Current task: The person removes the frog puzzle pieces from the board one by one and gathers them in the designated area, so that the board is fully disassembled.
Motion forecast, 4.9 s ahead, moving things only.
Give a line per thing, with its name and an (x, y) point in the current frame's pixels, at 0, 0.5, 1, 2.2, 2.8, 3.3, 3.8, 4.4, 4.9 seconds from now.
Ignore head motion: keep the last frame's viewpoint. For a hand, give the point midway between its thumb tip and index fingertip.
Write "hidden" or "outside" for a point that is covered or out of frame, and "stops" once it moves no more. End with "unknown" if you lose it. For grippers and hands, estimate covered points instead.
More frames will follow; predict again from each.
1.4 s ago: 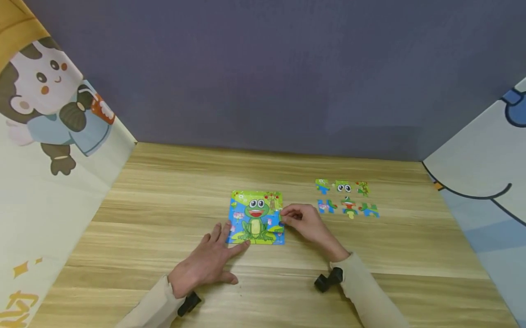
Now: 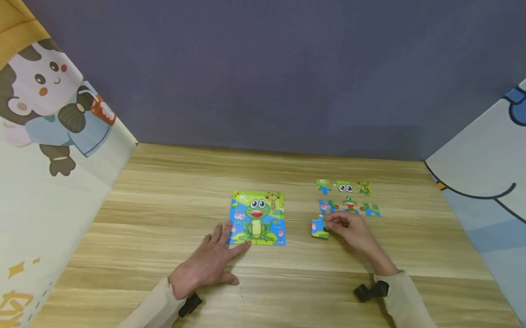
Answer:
blue corner puzzle piece with lotus and lily pad: (320, 228) (330, 233) stops
right hand: (329, 224) (338, 228) (340, 228) (313, 218) (282, 220) (262, 221) (256, 229) stops

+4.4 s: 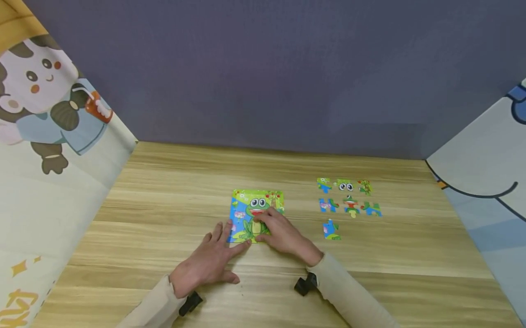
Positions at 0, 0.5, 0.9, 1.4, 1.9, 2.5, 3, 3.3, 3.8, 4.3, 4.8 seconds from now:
green frog belly puzzle piece: (256, 231) (257, 231) (257, 231) (257, 231) (258, 230) (268, 226) (279, 226) (286, 224) (298, 224) (315, 223) (329, 224)
right hand: (256, 231) (256, 232) (256, 232) (257, 227) (258, 225) (270, 219) (281, 217) (289, 217) (302, 216) (319, 216) (334, 217)

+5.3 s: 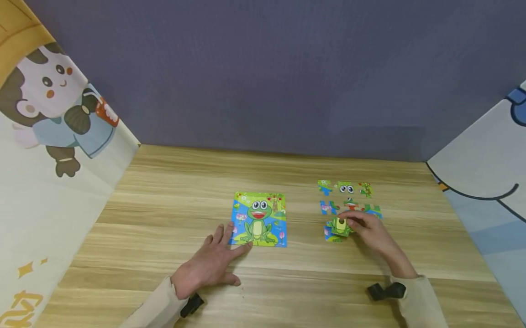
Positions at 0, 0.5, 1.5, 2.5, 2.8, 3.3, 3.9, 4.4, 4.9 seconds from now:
green frog belly puzzle piece: (341, 227) (351, 229) (359, 233) stops
right hand: (347, 220) (356, 222) (365, 226) (366, 226) (365, 225) (350, 221) (323, 220) (297, 221) (276, 225)

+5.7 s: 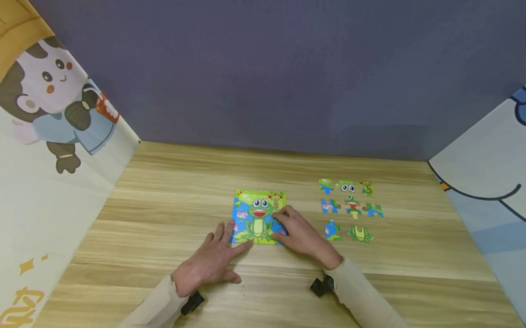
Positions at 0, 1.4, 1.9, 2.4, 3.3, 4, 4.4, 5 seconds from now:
blue corner puzzle piece with green lily pad edge: (279, 232) (280, 233) (278, 233) (281, 229) (307, 226) (327, 224) (339, 222) (354, 222)
right hand: (273, 227) (278, 226) (279, 223) (285, 221) (314, 218) (334, 216) (346, 213) (359, 213)

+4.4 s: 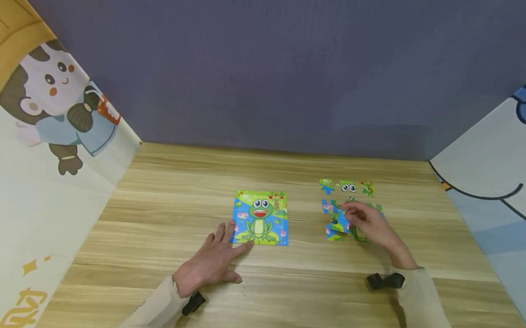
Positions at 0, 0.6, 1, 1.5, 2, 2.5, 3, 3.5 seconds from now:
blue corner puzzle piece with green lily pad edge: (340, 222) (355, 223) (362, 222) (377, 227) (387, 234) stops
right hand: (347, 214) (360, 213) (369, 213) (384, 217) (394, 223) stops

